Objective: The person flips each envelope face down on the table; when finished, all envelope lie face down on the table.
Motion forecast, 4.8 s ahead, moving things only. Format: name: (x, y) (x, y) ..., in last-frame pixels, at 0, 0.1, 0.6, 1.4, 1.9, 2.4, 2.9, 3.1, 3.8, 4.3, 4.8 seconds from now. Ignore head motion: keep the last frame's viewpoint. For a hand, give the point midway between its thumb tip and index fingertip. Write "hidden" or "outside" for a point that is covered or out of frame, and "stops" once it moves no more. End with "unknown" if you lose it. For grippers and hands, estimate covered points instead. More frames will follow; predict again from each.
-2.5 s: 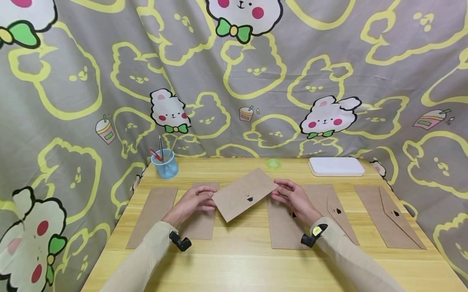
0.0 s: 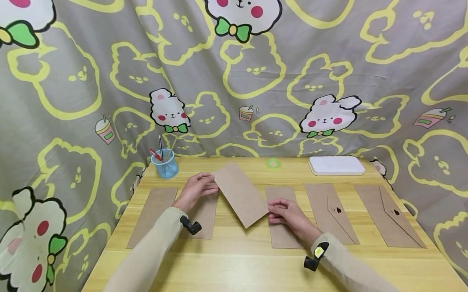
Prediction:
brown paper envelope: (241, 195) (241, 196) (240, 200) (243, 207) (243, 211) stops
left hand: (213, 177) (215, 177) (221, 175) (227, 181) (227, 183) (233, 187) (251, 196) (258, 199) (268, 205) stops
right hand: (270, 208) (268, 210) (262, 221) (260, 229) (263, 224) (284, 200) (299, 192) (303, 195) (303, 199) stops

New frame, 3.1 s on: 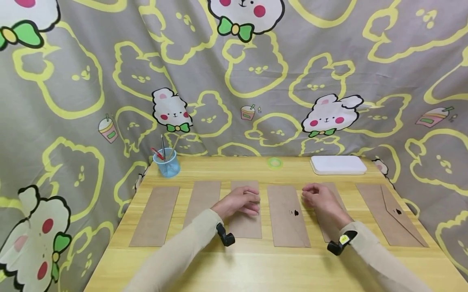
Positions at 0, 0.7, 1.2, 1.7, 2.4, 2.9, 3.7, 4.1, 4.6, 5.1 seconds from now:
brown paper envelope: (287, 215) (287, 215) (289, 214) (288, 215) (287, 212) (288, 207) (291, 210) (289, 211) (287, 208) (284, 203)
left hand: (260, 198) (269, 204) (270, 204) (270, 205) (273, 208) (273, 220) (273, 231) (269, 227) (262, 222) (252, 209)
right hand: (305, 194) (305, 199) (305, 198) (302, 200) (303, 198) (304, 193) (309, 182) (310, 183) (312, 185) (316, 187)

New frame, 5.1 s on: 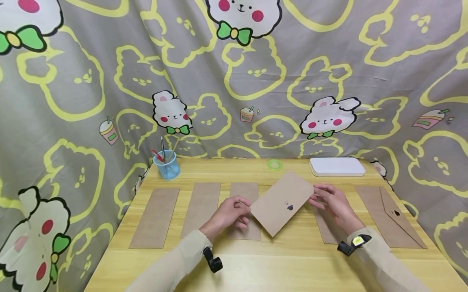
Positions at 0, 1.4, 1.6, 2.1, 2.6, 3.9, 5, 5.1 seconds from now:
brown paper envelope: (282, 204) (280, 186) (279, 184) (277, 188) (273, 194) (282, 206) (286, 211) (286, 211)
left hand: (251, 210) (245, 192) (245, 191) (243, 188) (239, 185) (263, 181) (272, 189) (275, 190)
right hand: (315, 188) (317, 180) (318, 180) (314, 185) (308, 199) (304, 226) (328, 207) (330, 203)

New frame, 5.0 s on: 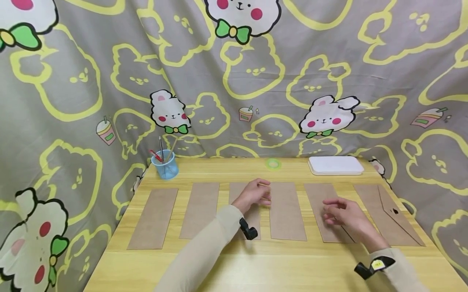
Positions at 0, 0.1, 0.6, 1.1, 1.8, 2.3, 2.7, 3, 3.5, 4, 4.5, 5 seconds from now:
left hand: (271, 188) (274, 189) (300, 202) (318, 209) (321, 211) (322, 216) (322, 216) (322, 213) (320, 222) (316, 223) (311, 230) (303, 226)
right hand: (327, 206) (330, 202) (342, 193) (343, 196) (346, 199) (346, 198) (348, 198) (347, 200) (348, 199) (347, 199) (354, 190) (355, 192)

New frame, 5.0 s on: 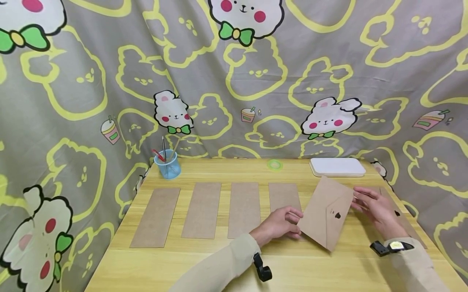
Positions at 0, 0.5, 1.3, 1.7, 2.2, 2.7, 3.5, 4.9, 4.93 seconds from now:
brown paper envelope: (327, 213) (323, 206) (315, 200) (315, 199) (318, 190) (317, 191) (312, 198) (335, 210) (335, 210)
left hand: (304, 227) (295, 214) (283, 199) (282, 194) (282, 189) (281, 189) (279, 185) (310, 179) (311, 179)
right hand: (356, 193) (359, 192) (356, 196) (358, 193) (361, 192) (358, 194) (352, 206) (365, 234) (365, 234)

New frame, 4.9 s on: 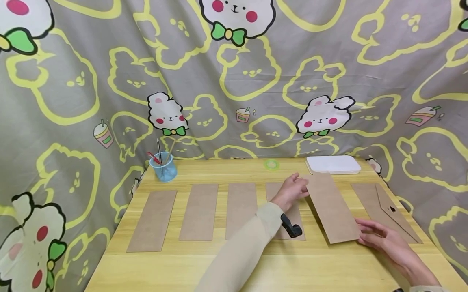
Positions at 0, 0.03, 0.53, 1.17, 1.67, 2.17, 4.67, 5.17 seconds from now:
left hand: (306, 178) (307, 178) (315, 185) (317, 190) (320, 193) (342, 201) (384, 229) (384, 230)
right hand: (361, 231) (362, 231) (365, 234) (366, 233) (383, 215) (402, 206) unknown

